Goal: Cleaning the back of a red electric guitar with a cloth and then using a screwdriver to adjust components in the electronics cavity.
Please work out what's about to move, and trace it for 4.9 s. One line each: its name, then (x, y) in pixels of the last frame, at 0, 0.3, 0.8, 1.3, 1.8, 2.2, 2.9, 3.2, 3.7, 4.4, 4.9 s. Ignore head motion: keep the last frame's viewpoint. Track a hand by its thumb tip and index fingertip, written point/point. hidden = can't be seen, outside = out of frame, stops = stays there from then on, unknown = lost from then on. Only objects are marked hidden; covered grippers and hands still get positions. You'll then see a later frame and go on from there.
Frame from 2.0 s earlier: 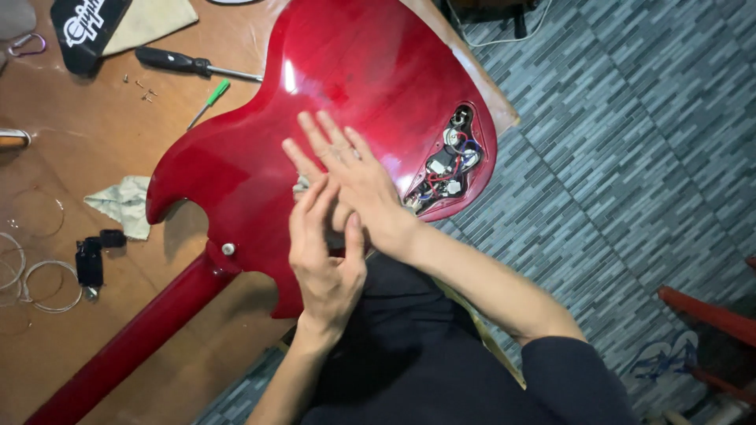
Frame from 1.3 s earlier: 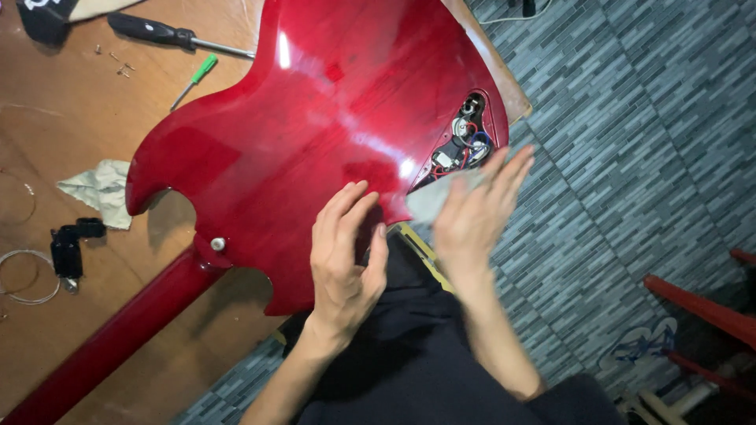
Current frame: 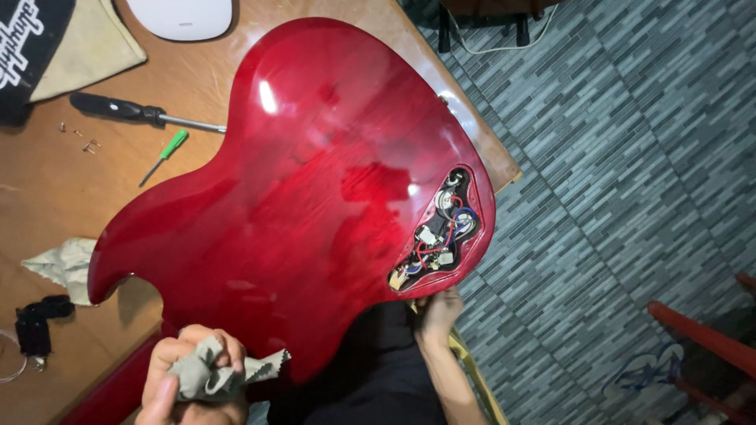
grey cleaning cloth: (219, 371) (211, 363) (401, 388) (268, 379) (9, 361) (39, 196) (78, 216) stops
small green screwdriver: (164, 157) (164, 157) (164, 157) (164, 157) (164, 157) (164, 157) (464, 276) (540, 237) (491, 188) (490, 185) (497, 185)
left hand: (172, 380)/(197, 372) (177, 360)/(173, 344) (387, 386)/(407, 384) (193, 320)/(201, 319) outside (55, 200)/(24, 184) (398, 286)/(402, 286) (455, 311)/(434, 279) (420, 299)/(430, 288) stops
right hand: (434, 287)/(433, 301) (539, 241)/(543, 234) (495, 253)/(511, 230) (493, 235)/(502, 219) (320, 178)/(286, 169) (203, 132)/(202, 136) (467, 289)/(480, 273) (542, 239)/(553, 236) (486, 184)/(491, 180) (490, 181)/(495, 177) (497, 182)/(506, 178)

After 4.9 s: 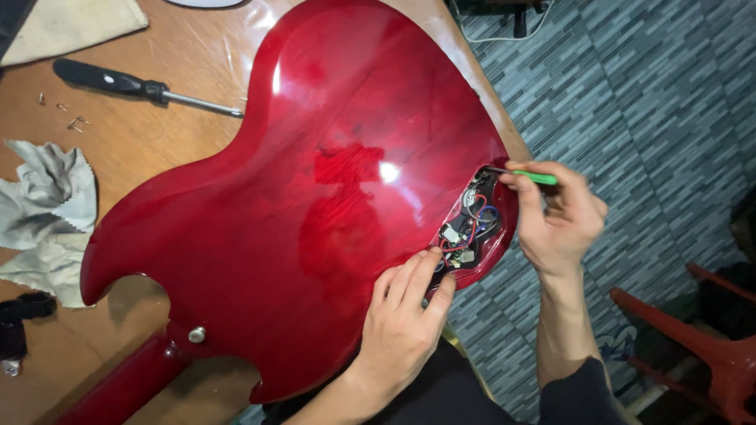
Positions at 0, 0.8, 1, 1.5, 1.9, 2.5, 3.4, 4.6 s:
small green screwdriver: (520, 175) (504, 168) (511, 178) (519, 186) (513, 191) (514, 189) (505, 190) (505, 176)
right hand: (521, 172)/(531, 168) (504, 167)/(510, 161) (509, 173)/(516, 170) (512, 181)/(525, 181) (508, 183)/(513, 184) (506, 184)/(508, 183) (501, 187)/(506, 182) (507, 175)/(506, 168)

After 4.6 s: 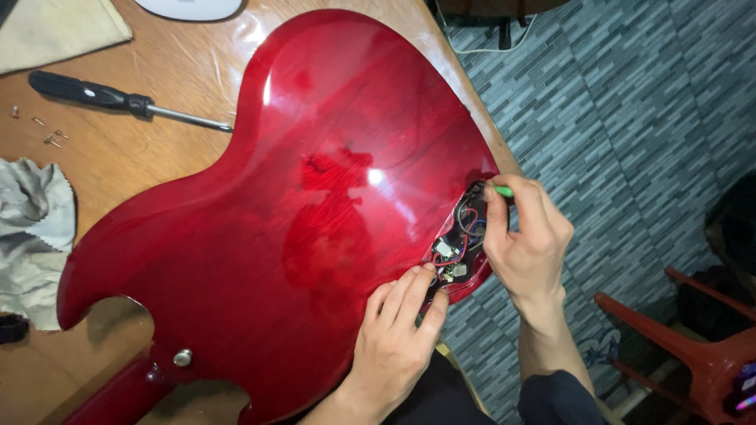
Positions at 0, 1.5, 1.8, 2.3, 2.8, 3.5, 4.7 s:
small green screwdriver: (495, 189) (513, 194) (494, 190) (524, 202) (497, 190) (488, 194) (497, 193)
left hand: (430, 303)/(442, 294) (441, 304)/(442, 294) (441, 303)/(442, 293) (442, 304)/(443, 292) (442, 315)/(441, 297) stops
right hand: (497, 188)/(496, 182) (508, 194)/(510, 187) (493, 186)/(495, 175) (524, 205)/(529, 198) (492, 188)/(498, 182) (486, 194)/(483, 184) (499, 191)/(494, 187)

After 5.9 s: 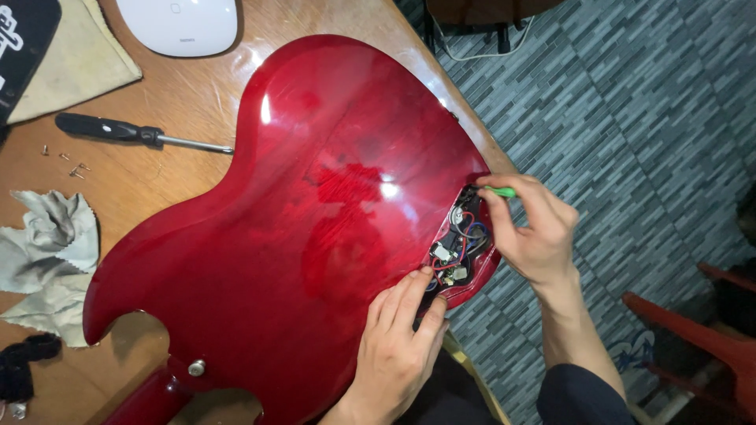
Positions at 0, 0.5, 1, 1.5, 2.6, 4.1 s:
small green screwdriver: (491, 190) (506, 204) (544, 197) (489, 202) (500, 197) (501, 203)
left hand: (444, 315)/(443, 300) (443, 317)/(440, 300) (473, 236)/(466, 201) (474, 240)/(462, 212) (452, 323)/(452, 325) (447, 323)/(452, 324)
right hand: (492, 187)/(493, 181) (512, 198)/(514, 195) (556, 194)/(555, 190) (489, 194)/(495, 192) (500, 196)/(502, 191) (491, 204)/(495, 200)

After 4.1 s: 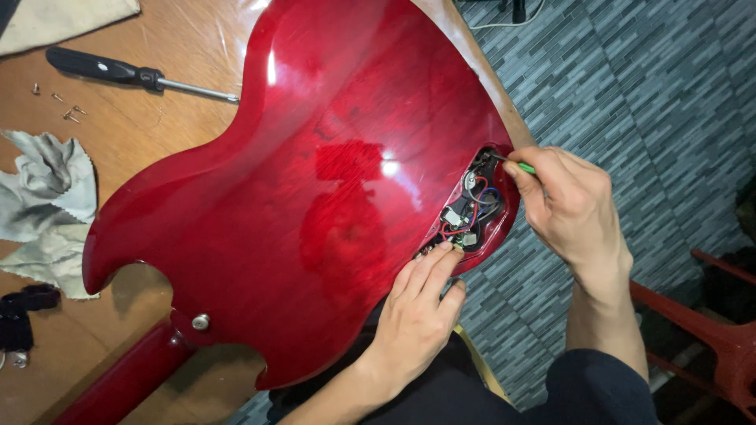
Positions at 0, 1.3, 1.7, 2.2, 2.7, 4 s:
small green screwdriver: (516, 164) (515, 169) (532, 168) (507, 171) (524, 186) (521, 165)
right hand: (505, 165)/(510, 160) (501, 165)/(510, 167) (524, 165)/(531, 164) (501, 164)/(508, 165) (521, 182)/(528, 179) (519, 156)/(518, 162)

